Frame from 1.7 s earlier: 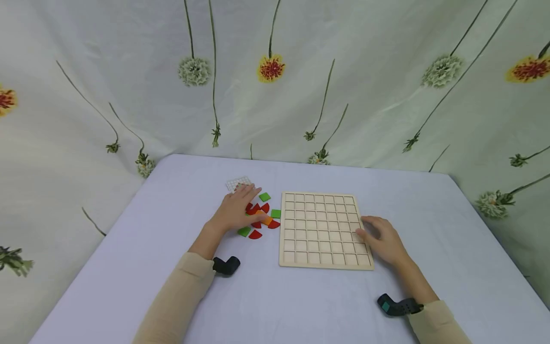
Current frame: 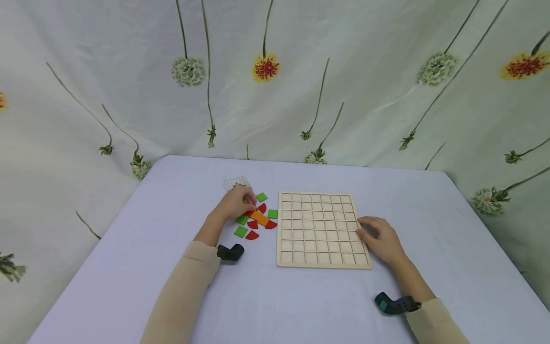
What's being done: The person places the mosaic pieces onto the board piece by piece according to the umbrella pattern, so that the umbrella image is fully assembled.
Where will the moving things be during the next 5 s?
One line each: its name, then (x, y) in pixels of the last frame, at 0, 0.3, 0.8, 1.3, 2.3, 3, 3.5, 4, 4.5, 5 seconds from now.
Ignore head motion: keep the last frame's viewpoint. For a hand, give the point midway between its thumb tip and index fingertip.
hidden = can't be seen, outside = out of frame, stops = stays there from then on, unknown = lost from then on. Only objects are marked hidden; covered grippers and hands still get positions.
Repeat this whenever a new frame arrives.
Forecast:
red triangle tile: (253, 203) (258, 202) (283, 202) (304, 203) (318, 200) stops
left hand: (245, 205) (250, 200) (273, 198) (294, 196) (308, 194) (308, 195) (298, 189) (278, 191) (252, 195) (234, 203)

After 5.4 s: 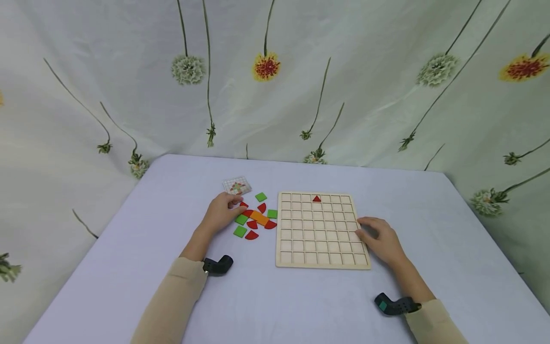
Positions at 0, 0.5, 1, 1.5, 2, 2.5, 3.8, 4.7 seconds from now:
red quarter-circle tile: (244, 204) (244, 205) (250, 201) (269, 195) (285, 195) (298, 202) (309, 206) (307, 206)
left hand: (234, 204) (235, 205) (240, 198) (260, 191) (276, 191) (289, 196) (298, 204) (282, 199)

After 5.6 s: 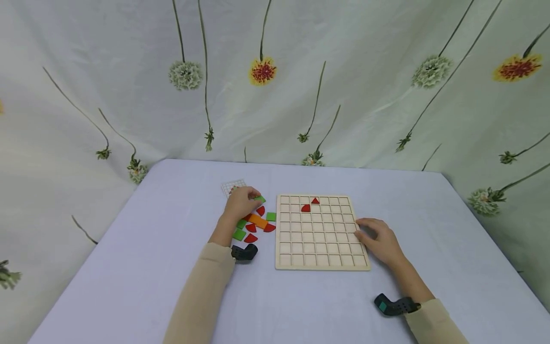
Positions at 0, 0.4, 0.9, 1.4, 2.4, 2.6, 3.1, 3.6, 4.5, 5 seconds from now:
green square tile: (260, 200) (260, 199) (265, 199) (278, 198) (304, 203) (310, 204) (316, 207) stops
left hand: (251, 198) (251, 198) (255, 196) (267, 194) (294, 199) (298, 201) (304, 203) (306, 204) (303, 206) (285, 203)

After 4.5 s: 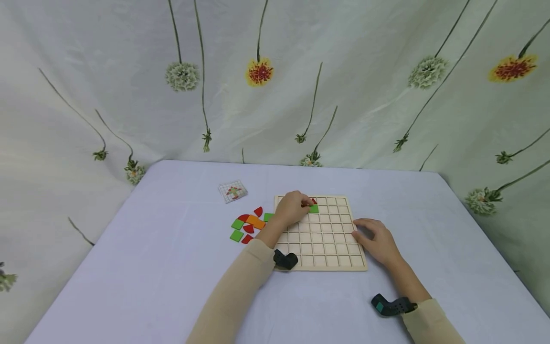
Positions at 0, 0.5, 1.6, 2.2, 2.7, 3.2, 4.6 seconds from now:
red quarter-circle tile: (259, 211) hidden (259, 209) (259, 209) (260, 208) (264, 201) (312, 210)
left hand: (301, 206) (283, 204) (253, 210) (251, 211) (253, 211) (256, 201) (302, 204)

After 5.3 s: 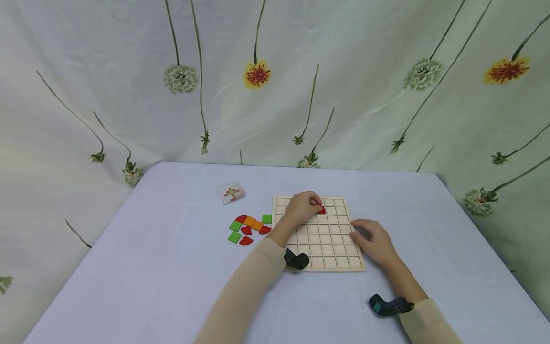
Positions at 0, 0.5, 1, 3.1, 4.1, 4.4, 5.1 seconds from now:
left hand: (310, 206) (311, 207) (310, 208) (252, 211) (234, 218) (233, 219) (235, 211)

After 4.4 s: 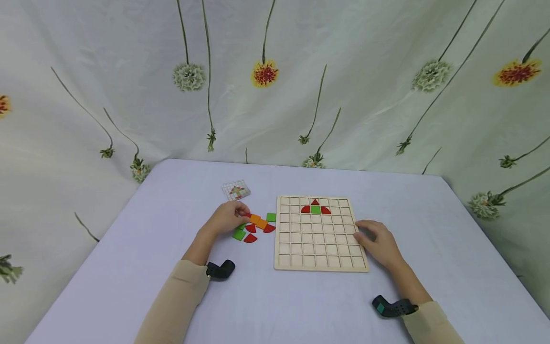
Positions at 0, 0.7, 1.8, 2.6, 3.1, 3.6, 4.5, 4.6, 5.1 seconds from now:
red quarter-circle tile: (246, 215) (250, 210) (294, 215) stops
left hand: (238, 216) (241, 209) (285, 211) (288, 215) (288, 217) (284, 216) (235, 218) (232, 220) (231, 223)

